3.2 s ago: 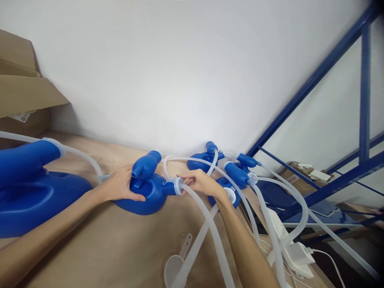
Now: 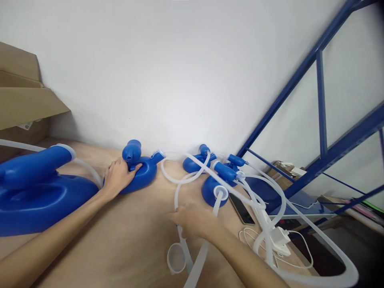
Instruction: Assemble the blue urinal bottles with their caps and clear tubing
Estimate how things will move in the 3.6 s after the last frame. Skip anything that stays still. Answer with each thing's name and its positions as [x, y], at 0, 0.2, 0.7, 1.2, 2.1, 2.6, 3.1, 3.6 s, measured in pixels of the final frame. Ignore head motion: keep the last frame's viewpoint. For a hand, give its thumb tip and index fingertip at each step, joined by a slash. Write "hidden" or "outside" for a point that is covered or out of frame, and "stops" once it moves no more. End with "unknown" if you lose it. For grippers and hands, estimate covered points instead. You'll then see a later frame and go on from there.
blue urinal bottle: [138, 176] [137, 177] [138, 179] [139, 187] [142, 205] [132, 197] [134, 207] [134, 208]
blue funnel-shaped urinal attachment: [132, 152] [133, 152] [136, 153] [142, 162] [154, 180] [143, 163] [146, 176] [146, 177]
long clear tube: [237, 194] [236, 186] [237, 187] [236, 181] [237, 180] [230, 171] stops
round translucent cap with tab: [176, 256] [176, 256] [162, 241] [163, 223] stops
left hand: [140, 163]/[128, 161] [140, 163]/[127, 158] [144, 170]/[127, 157] unknown
right hand: [182, 232]/[167, 218] [186, 235]/[165, 224] [173, 243]/[168, 223] [170, 178]/[167, 179] [185, 175]/[179, 161] [182, 183]/[177, 169] [185, 166]/[177, 170] [178, 177]/[174, 165]

